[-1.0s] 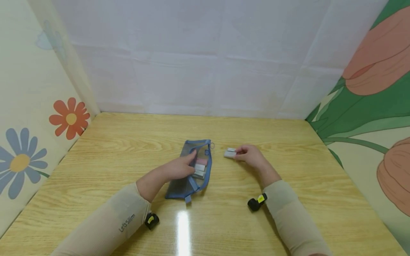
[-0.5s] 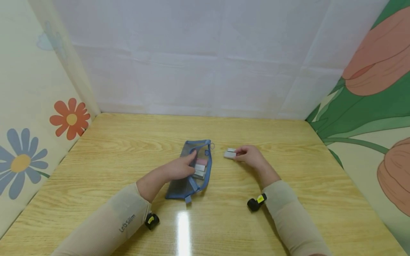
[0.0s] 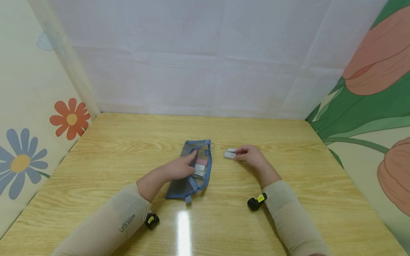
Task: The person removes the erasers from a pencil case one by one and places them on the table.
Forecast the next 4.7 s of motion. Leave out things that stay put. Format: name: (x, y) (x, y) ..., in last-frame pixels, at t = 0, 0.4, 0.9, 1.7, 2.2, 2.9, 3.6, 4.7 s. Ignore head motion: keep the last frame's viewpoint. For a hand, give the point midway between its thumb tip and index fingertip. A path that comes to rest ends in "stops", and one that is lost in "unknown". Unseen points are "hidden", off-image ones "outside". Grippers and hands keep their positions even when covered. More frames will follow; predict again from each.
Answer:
pink eraser: (202, 162) (202, 162) (202, 162) (202, 162) (202, 162) (202, 162) (202, 161) (217, 151)
right hand: (227, 155) (229, 153) (222, 152) (204, 158) (199, 162) (199, 162) (199, 162) (214, 152)

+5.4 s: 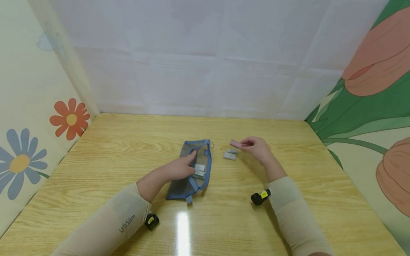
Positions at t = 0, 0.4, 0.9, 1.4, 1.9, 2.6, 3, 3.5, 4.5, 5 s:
pink eraser: (236, 144) (241, 146) (243, 149) stops
white and green eraser: (199, 173) (199, 173) (199, 173) (199, 173) (199, 173) (199, 173) (199, 173) (199, 173) (200, 171) (206, 166)
right hand: (233, 146) (240, 148) (241, 150) (240, 151) (240, 151) (222, 151) (205, 163) (195, 172) (197, 173) (205, 167)

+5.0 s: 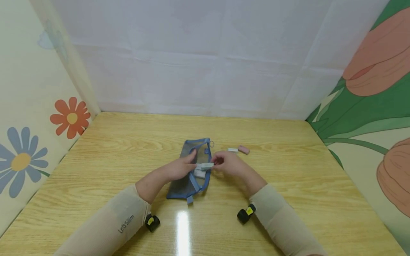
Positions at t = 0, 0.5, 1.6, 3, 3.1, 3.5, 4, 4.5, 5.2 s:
white and green eraser: (206, 166) (228, 150) (244, 154) stops
right hand: (205, 166) (224, 152) (241, 155) (238, 151) (234, 151) (219, 153) (206, 160) (198, 165) (196, 166)

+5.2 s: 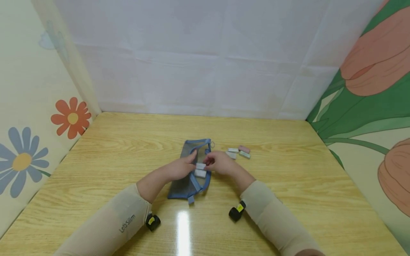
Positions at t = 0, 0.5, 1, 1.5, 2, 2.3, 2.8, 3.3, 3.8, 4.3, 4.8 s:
long white eraser: (201, 166) (201, 165) (201, 165) (203, 163) (216, 156) (228, 149) (245, 144) (253, 145) (253, 147) stops
right hand: (197, 166) (197, 166) (198, 166) (202, 163) (217, 157) (230, 151) (245, 147) (253, 148) (253, 151) stops

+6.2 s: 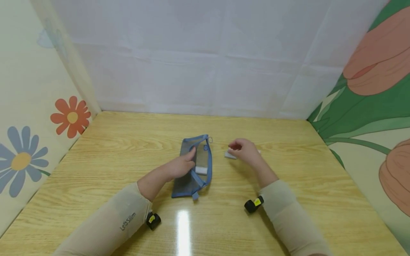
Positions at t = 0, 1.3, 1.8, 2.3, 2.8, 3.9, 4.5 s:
long white eraser: (201, 170) (201, 170) (201, 170) (202, 168) (213, 161) (249, 154) (248, 160)
right hand: (222, 149) (196, 169) (196, 172) (200, 169) (213, 161) (248, 154) (248, 159)

